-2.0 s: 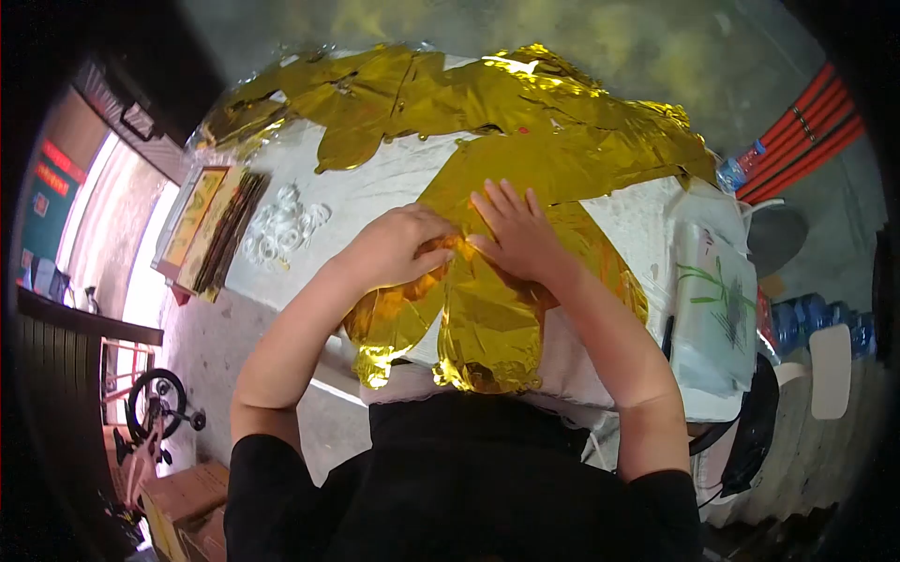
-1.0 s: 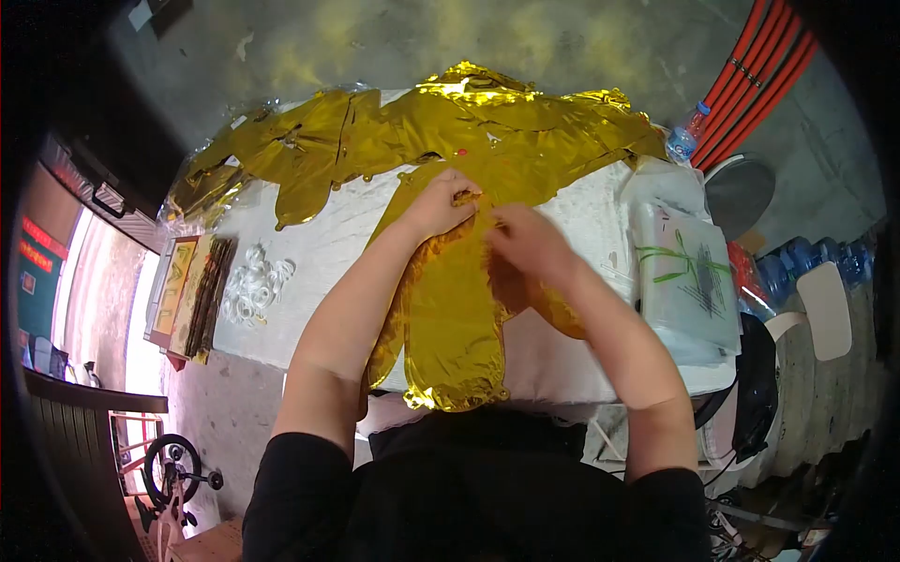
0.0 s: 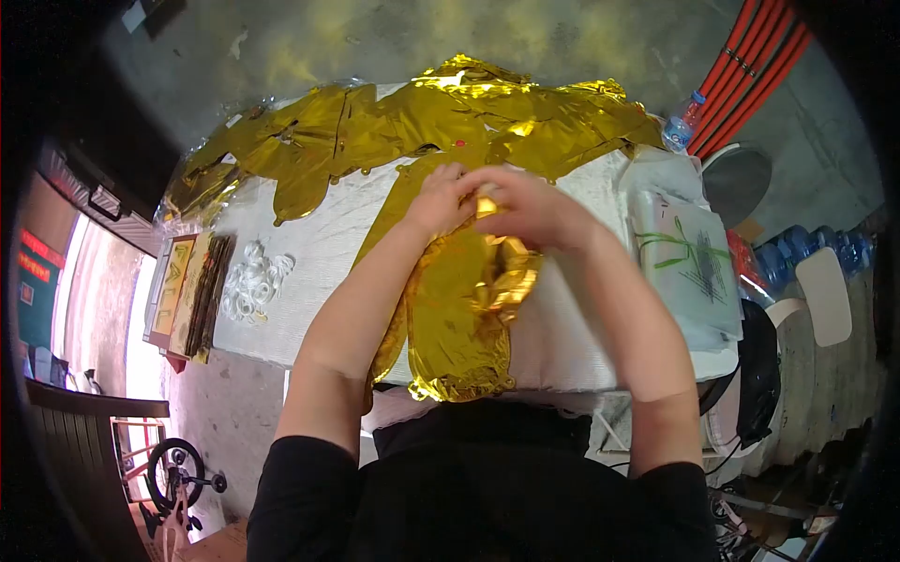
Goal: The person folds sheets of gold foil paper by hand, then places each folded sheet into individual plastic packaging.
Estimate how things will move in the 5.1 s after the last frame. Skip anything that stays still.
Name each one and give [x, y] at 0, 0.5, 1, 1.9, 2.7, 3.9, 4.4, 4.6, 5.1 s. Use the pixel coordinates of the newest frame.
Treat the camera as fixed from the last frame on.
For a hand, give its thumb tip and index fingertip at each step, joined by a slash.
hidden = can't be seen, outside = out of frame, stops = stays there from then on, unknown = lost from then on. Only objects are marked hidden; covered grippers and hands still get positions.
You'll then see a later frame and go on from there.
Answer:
gold foil sheet: [461, 267] [455, 268] [451, 279] [447, 266] [425, 277] [441, 280] [433, 278] [433, 278] [455, 274]
left hand: [470, 201]/[475, 186] [467, 206]/[466, 202] [454, 195]/[455, 196] [472, 169]/[479, 160] [363, 311]/[343, 282] [416, 336]/[410, 310] [364, 318]/[356, 302] [372, 302]/[357, 264] [449, 319]/[437, 252]
right hand: [483, 226]/[461, 193] [489, 199]/[481, 191] [455, 241]/[476, 197] [450, 250]/[474, 204] [446, 257]/[471, 203] unknown

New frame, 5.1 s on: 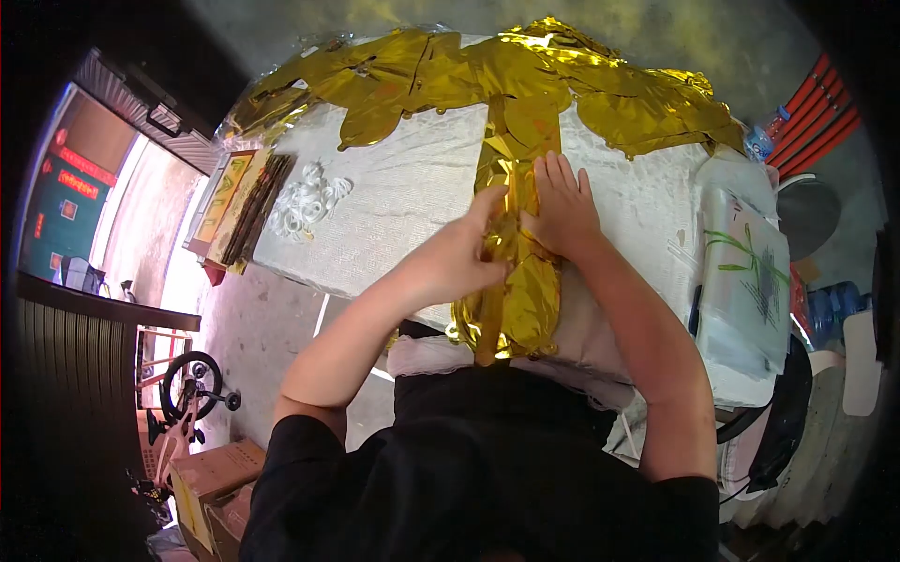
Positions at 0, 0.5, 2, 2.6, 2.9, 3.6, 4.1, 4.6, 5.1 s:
gold foil sheet: [516, 225] [512, 226] [512, 245] [514, 266] [520, 273] [530, 208] [512, 203] stops
left hand: [502, 267]/[503, 195] [489, 218]/[492, 176] [477, 272]/[480, 215] [467, 297]/[490, 276] [466, 299]/[490, 286] [483, 238]/[468, 251] [482, 243]/[473, 244] [484, 288]/[499, 250] [483, 291]/[499, 252]
right hand: [511, 212]/[543, 160] [515, 211]/[544, 160] [525, 231]/[528, 186] [529, 261]/[532, 213] [578, 267]/[563, 226] [561, 229]/[551, 228] [553, 229]/[559, 241] [551, 228]/[560, 240] [528, 260]/[522, 222]

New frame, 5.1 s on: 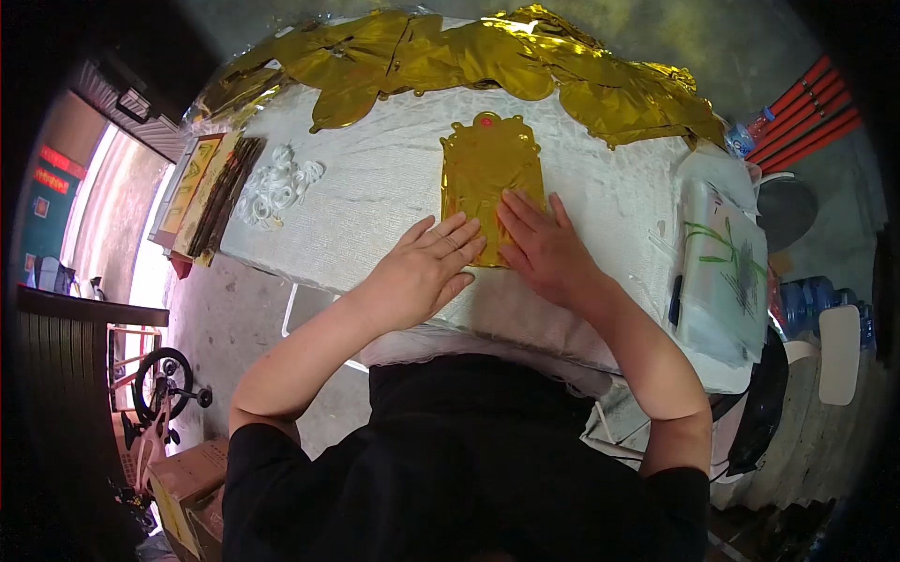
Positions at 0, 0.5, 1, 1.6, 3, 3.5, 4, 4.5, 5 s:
gold foil sheet: [491, 192] [492, 192] [490, 193] [492, 192] [497, 250] [499, 253] [492, 254] stops
left hand: [463, 280]/[480, 239] [453, 299]/[467, 243] [458, 194]/[446, 171] [460, 166]/[441, 163] [451, 260]/[482, 233] [463, 282]/[479, 247] [462, 283]/[482, 247] [403, 216]/[428, 201] [438, 240]/[457, 228]
right hand: [509, 247]/[503, 209] [505, 257]/[506, 204] [506, 256]/[505, 205] [510, 253]/[507, 205] [543, 231]/[536, 225] [548, 214]/[534, 195] [506, 255]/[510, 203] unknown

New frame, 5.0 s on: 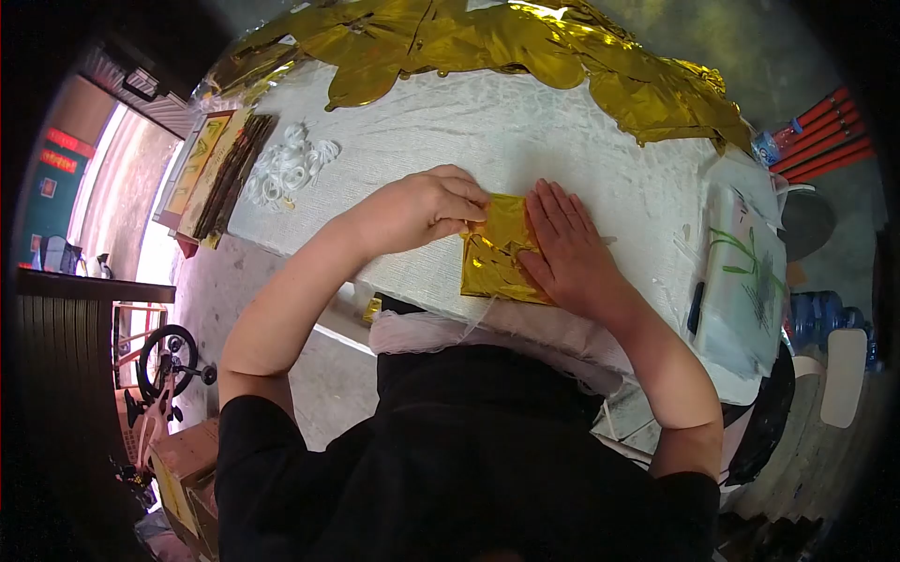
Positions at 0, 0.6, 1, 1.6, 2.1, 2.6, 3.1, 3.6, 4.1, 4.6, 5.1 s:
gold foil sheet: [512, 247] [514, 249] [514, 249] [513, 249] [513, 248] [515, 255] [522, 283] [520, 279] [538, 170] [571, 177] [570, 179]
left hand: [460, 231]/[481, 219] [471, 217]/[479, 208] [472, 214]/[480, 208] [469, 222]/[476, 217] [449, 232]/[475, 219] [451, 273]/[482, 233] [450, 317]/[473, 264] [447, 279]/[466, 259] [496, 218]/[500, 222] [512, 205]/[530, 214] [232, 162]/[226, 160]

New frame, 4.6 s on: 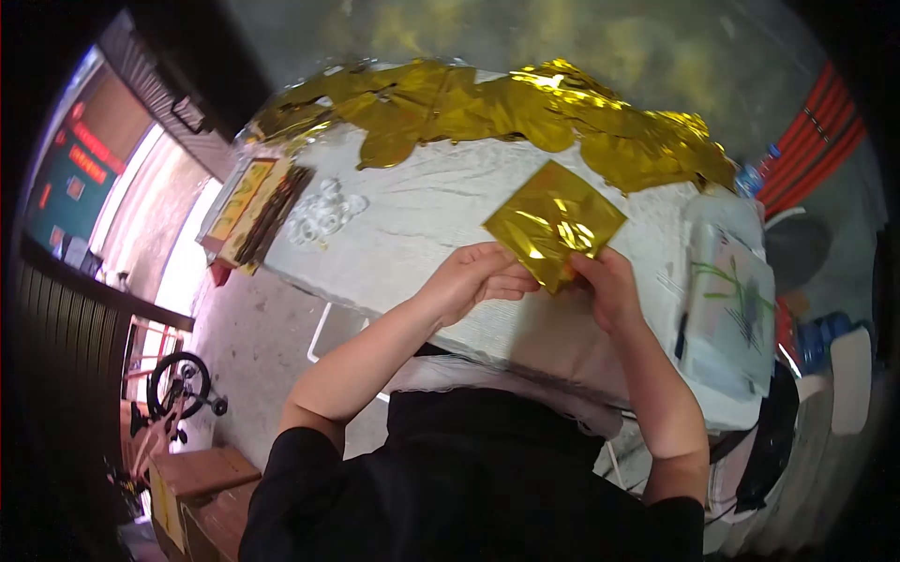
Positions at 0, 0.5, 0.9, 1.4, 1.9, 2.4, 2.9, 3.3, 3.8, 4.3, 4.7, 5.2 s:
gold foil sheet: [554, 225] [554, 228] [550, 230] [549, 230] [549, 231] [548, 231] [548, 231] [547, 232] [552, 229] [602, 206] [573, 214] [586, 211]
cardboard backing card: hidden hidden [245, 194] [241, 197] [240, 198] [237, 210] [237, 209] [236, 209] [238, 121] [465, 246] [476, 260] [476, 260]
small white ribbon coil: hidden hidden hidden hidden hidden hidden hidden hidden hidden hidden [357, 202] [425, 199]
left hand: [505, 249]/[521, 258] [274, 203]/[269, 201] [280, 187]/[278, 188] [287, 170]/[290, 172] [288, 187]/[278, 187] [299, 167]/[291, 157] [297, 164]/[282, 146] [293, 156]/[288, 153] [201, 85]/[192, 83] [437, 180]/[439, 192] [348, 195]/[344, 191] [420, 195]/[418, 199]
right hand: [573, 254]/[567, 251] [576, 254]/[572, 254] [573, 259]/[568, 254] [571, 258]/[565, 253] [571, 260]/[566, 256] [571, 258]/[566, 255] [569, 262]/[565, 258] [569, 261]/[564, 257] [572, 260]/[565, 256] [622, 236]/[618, 234] [598, 246]/[592, 245] [606, 240]/[603, 241]

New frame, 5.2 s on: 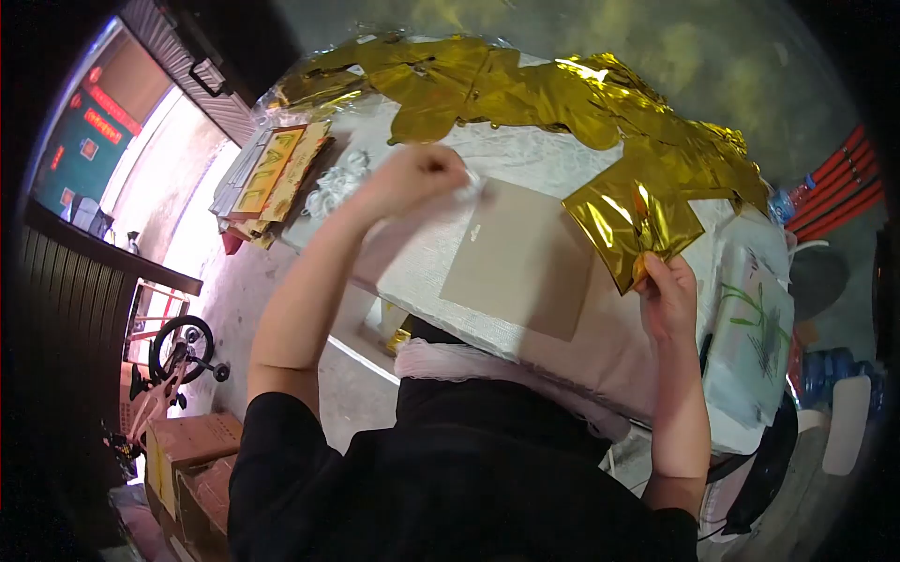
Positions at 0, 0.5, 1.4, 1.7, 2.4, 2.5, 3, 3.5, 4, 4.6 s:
gold foil sheet: [633, 221] [580, 237] [572, 272] [571, 273] [572, 276] [573, 276] [596, 283] [596, 284] [590, 258] [596, 284]
cardboard backing card: [520, 259] [520, 259] [520, 259] [520, 259] [570, 273] [571, 272] [594, 280] [598, 284] [602, 262] [600, 287]
small white ribbon coil: [465, 185] [466, 204] hidden hidden hidden hidden hidden hidden hidden hidden
clear plastic packaging bag: hidden hidden hidden hidden hidden hidden hidden [758, 338] [762, 344] [645, 285]
left hand: [462, 181]/[458, 185] [468, 205]/[470, 203] [542, 275]/[553, 235] [559, 303]/[585, 264] [562, 304]/[585, 266] [554, 306]/[578, 264] [584, 317]/[603, 273] [588, 273]/[591, 256] [731, 341]/[741, 345] [609, 229]/[622, 226]
right hand: [650, 254]/[646, 254] [615, 260]/[608, 266] [599, 290]/[607, 267] [599, 290]/[611, 257] [599, 336]/[610, 259] [598, 336]/[613, 258] [612, 281]/[621, 245] [600, 283]/[619, 246] stops

